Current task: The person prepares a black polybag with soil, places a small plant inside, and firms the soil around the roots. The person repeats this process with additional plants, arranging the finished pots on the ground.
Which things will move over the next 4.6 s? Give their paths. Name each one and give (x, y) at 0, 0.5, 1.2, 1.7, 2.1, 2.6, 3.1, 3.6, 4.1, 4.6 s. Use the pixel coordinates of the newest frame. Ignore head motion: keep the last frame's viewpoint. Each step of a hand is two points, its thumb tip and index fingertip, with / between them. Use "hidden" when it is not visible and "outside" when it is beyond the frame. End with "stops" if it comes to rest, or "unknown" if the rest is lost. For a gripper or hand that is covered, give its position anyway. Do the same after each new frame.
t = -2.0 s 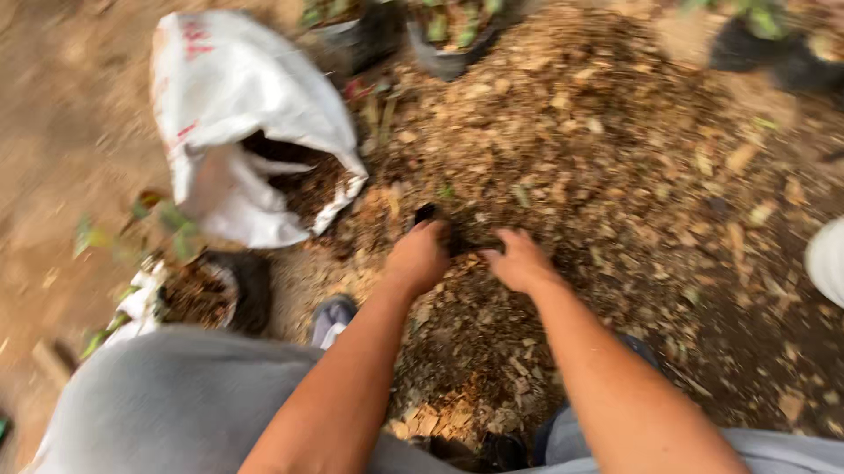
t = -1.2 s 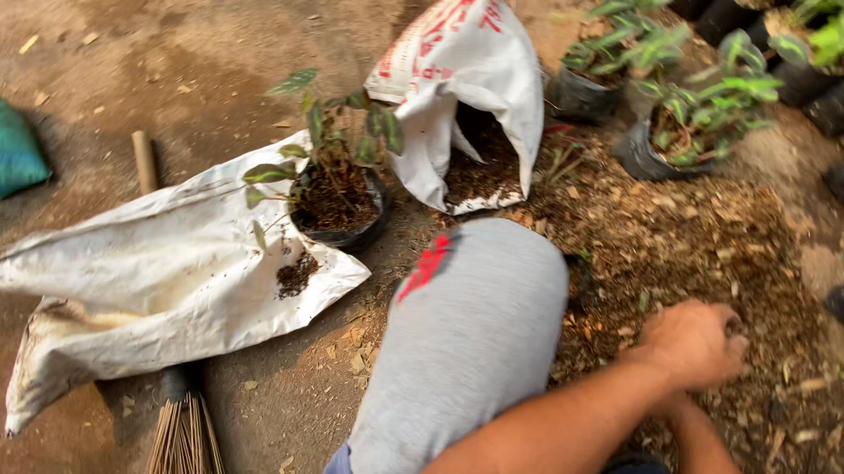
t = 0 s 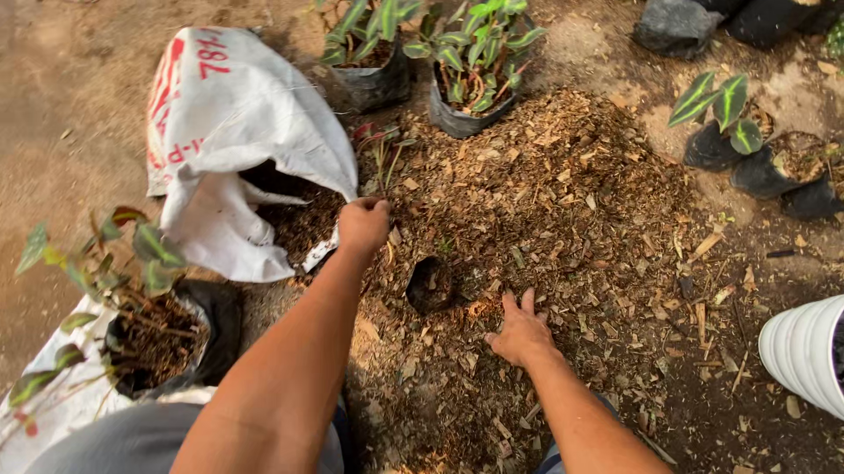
small plant with striped green leaves: (382, 161) (381, 160) (393, 156) (353, 128) (346, 127) (419, 210) (430, 217) (443, 217) (464, 240) (454, 248)
left hand: (387, 200)/(383, 200) (396, 202)/(375, 203) (390, 201)/(378, 198) (372, 176)/(362, 166) (378, 184)/(369, 176) (424, 260)/(423, 234) (420, 262)/(421, 258) (425, 274)/(424, 269) (410, 281)/(413, 269) (420, 267)/(424, 253)
right hand: (489, 341)/(511, 288) (488, 338)/(510, 291) (489, 337)/(507, 290) (483, 320)/(507, 286) (508, 262)/(520, 238) (437, 289)/(434, 240) (434, 283)/(434, 255) (430, 279)/(435, 251) (436, 274)/(440, 264) (430, 283)/(437, 267)

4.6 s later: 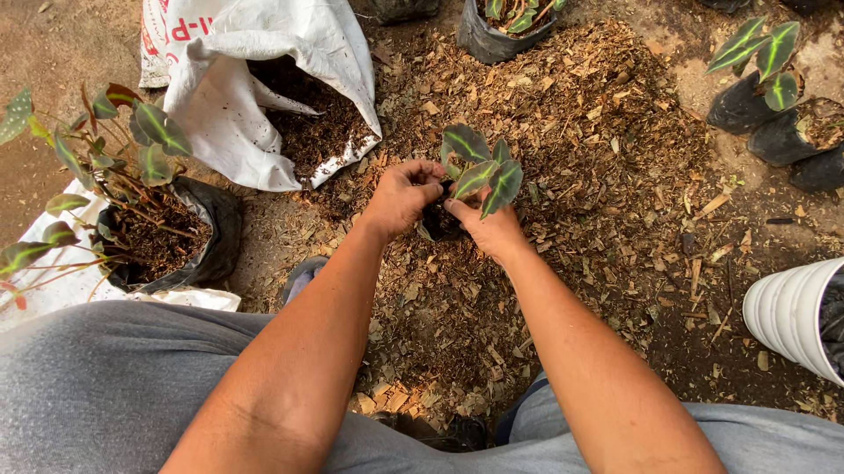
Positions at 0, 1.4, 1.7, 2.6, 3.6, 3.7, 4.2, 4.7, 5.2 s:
left hand: (437, 191)/(441, 177) (453, 206)/(454, 189) (453, 206)/(457, 189) (460, 207)/(466, 198) (460, 197)/(464, 183) (460, 198)/(464, 184) (460, 200)/(464, 184) (462, 202)/(465, 192) (460, 204)/(462, 194)
right hand: (446, 206)/(453, 193) (500, 253)/(488, 225) (548, 248)/(551, 219) (508, 258)/(513, 241) (475, 226)/(472, 203) (476, 234)/(472, 206) (477, 241)/(459, 225) (468, 244)/(453, 226) (534, 279)/(532, 253)

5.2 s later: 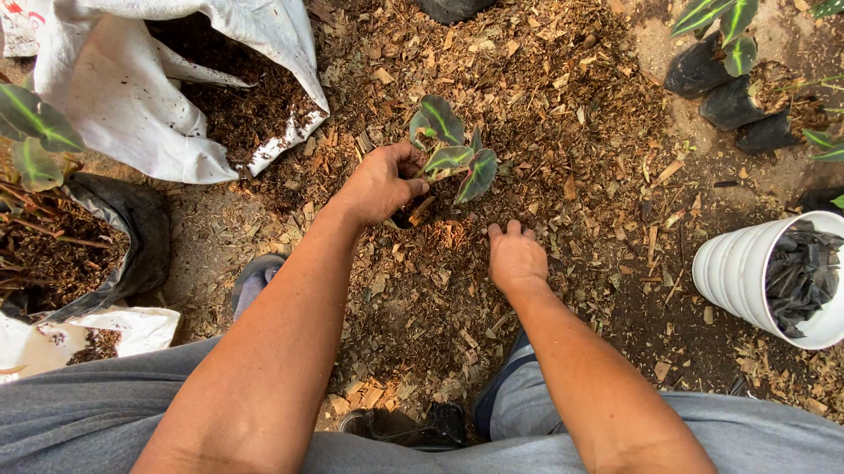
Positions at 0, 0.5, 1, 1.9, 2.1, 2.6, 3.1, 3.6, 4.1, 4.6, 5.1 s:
small plant with striped green leaves: (450, 154) (457, 160) (456, 161) (450, 159) (451, 162) (449, 162) (464, 160) (462, 161) (457, 158) (448, 171) (446, 170)
left hand: (425, 190)/(427, 178) (428, 193)/(427, 182) (426, 194)/(423, 180) (423, 195)/(423, 184) (427, 195)/(424, 187) (423, 193)/(420, 185) (433, 192)/(429, 176) (427, 184)/(431, 181) (403, 217)/(387, 154) (388, 184)/(374, 172) (400, 186)/(387, 158)
right hand: (504, 259)/(499, 232) (441, 220)/(439, 209) (402, 244)/(406, 212) (464, 219)/(465, 214) (486, 174)/(485, 152) (518, 182)/(504, 164) (426, 226)/(428, 223) (421, 200)/(428, 182) (426, 182)/(423, 180) (421, 193)/(418, 188) (419, 194)/(418, 187)

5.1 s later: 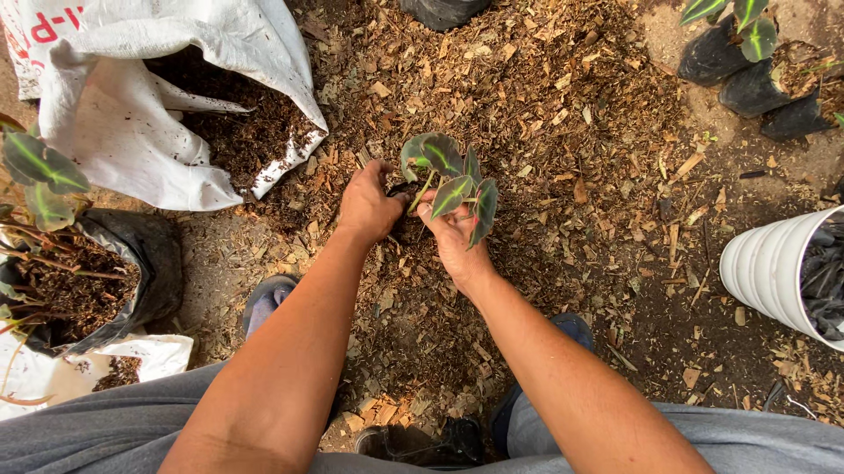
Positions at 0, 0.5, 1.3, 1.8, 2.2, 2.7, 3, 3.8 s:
left hand: (402, 201)/(388, 173) (415, 225)/(417, 214) stops
right hand: (421, 210)/(420, 202) (437, 215)/(443, 209) (463, 219)/(463, 221) (434, 217)/(433, 199) (446, 245)/(431, 222) (452, 242)/(433, 235) (428, 248)/(420, 233) (465, 235)/(465, 214)

